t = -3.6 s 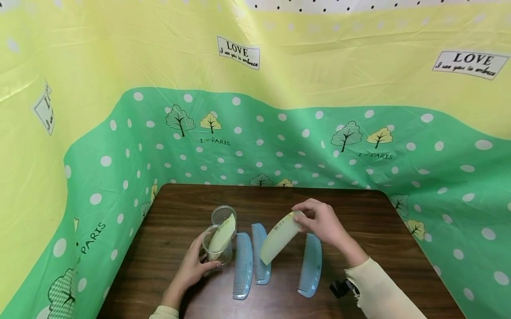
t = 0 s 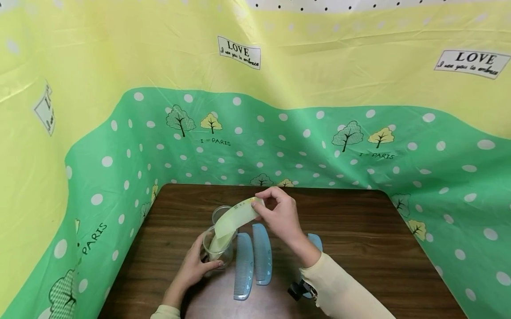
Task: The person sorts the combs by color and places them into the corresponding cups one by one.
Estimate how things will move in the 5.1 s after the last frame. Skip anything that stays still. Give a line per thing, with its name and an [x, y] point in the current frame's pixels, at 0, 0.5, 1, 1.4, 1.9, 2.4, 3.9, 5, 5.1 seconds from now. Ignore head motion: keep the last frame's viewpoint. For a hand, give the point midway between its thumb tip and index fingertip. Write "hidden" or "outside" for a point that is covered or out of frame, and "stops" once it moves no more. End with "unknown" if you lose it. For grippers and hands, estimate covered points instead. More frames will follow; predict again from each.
pale yellow comb: [236, 218] [229, 223] [226, 227] [224, 229] [223, 231] stops
right hand: [261, 201] [253, 204] [246, 207] [242, 208] [238, 210] [234, 214] [245, 212] [248, 234] [247, 234]

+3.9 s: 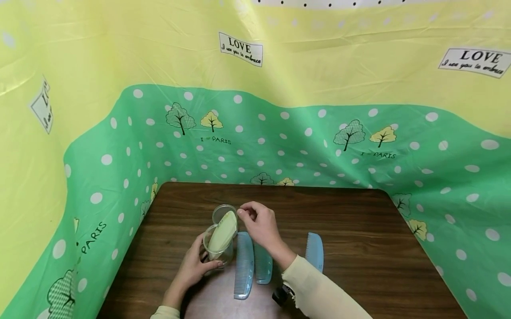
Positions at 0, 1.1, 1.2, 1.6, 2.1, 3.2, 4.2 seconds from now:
right hand: [246, 211] [249, 233] [248, 234] [247, 234] [246, 237] [247, 241] [248, 243]

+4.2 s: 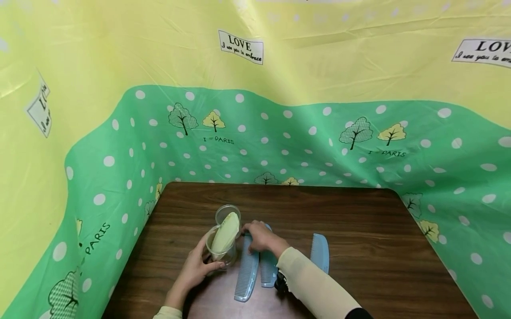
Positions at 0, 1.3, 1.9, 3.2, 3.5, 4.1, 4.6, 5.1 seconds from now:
blue comb: [248, 266] [249, 264] [250, 262] [256, 237] [258, 227] [257, 212] [252, 206] [247, 205]
right hand: [252, 244] [260, 238] [262, 233] [270, 207] [272, 199] [276, 187] [275, 185] [268, 186]

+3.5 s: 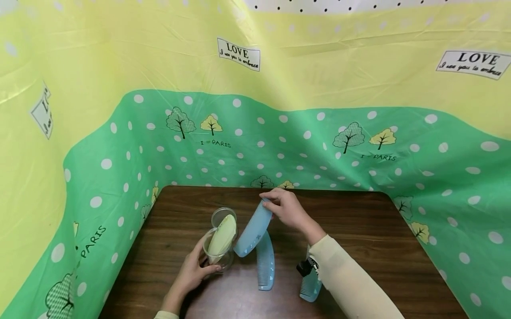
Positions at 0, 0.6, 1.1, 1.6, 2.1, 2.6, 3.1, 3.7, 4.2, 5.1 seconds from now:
blue comb: [255, 229] [253, 214] [249, 208] [243, 207] [240, 208] [235, 211] [232, 214] stops
right hand: [268, 201] [272, 189] [271, 187] [264, 189] [259, 192] [253, 194] [247, 196] [243, 198] [245, 198] [263, 211]

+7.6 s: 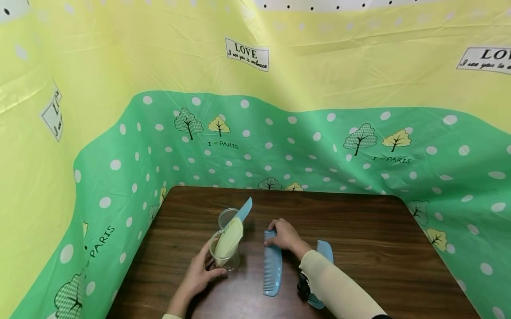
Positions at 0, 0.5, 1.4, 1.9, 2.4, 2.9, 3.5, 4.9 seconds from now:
blue comb: [273, 262] [272, 263] [273, 264] [276, 263] [273, 262] [277, 262] [278, 255] [274, 228]
right hand: [274, 239] [275, 240] [276, 239] [275, 237] [278, 234] [282, 233] [287, 225] [299, 200]

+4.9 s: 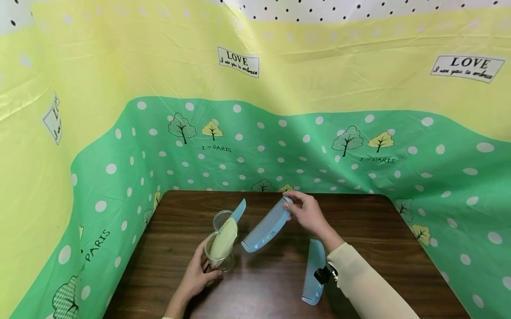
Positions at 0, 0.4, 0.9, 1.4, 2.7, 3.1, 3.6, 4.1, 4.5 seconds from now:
blue comb: [267, 227] [265, 217] [258, 208] [250, 208] [237, 213] stops
right hand: [291, 200] [290, 193] [283, 188] [274, 190] [253, 195] [249, 198] [247, 201] [251, 202] [261, 206]

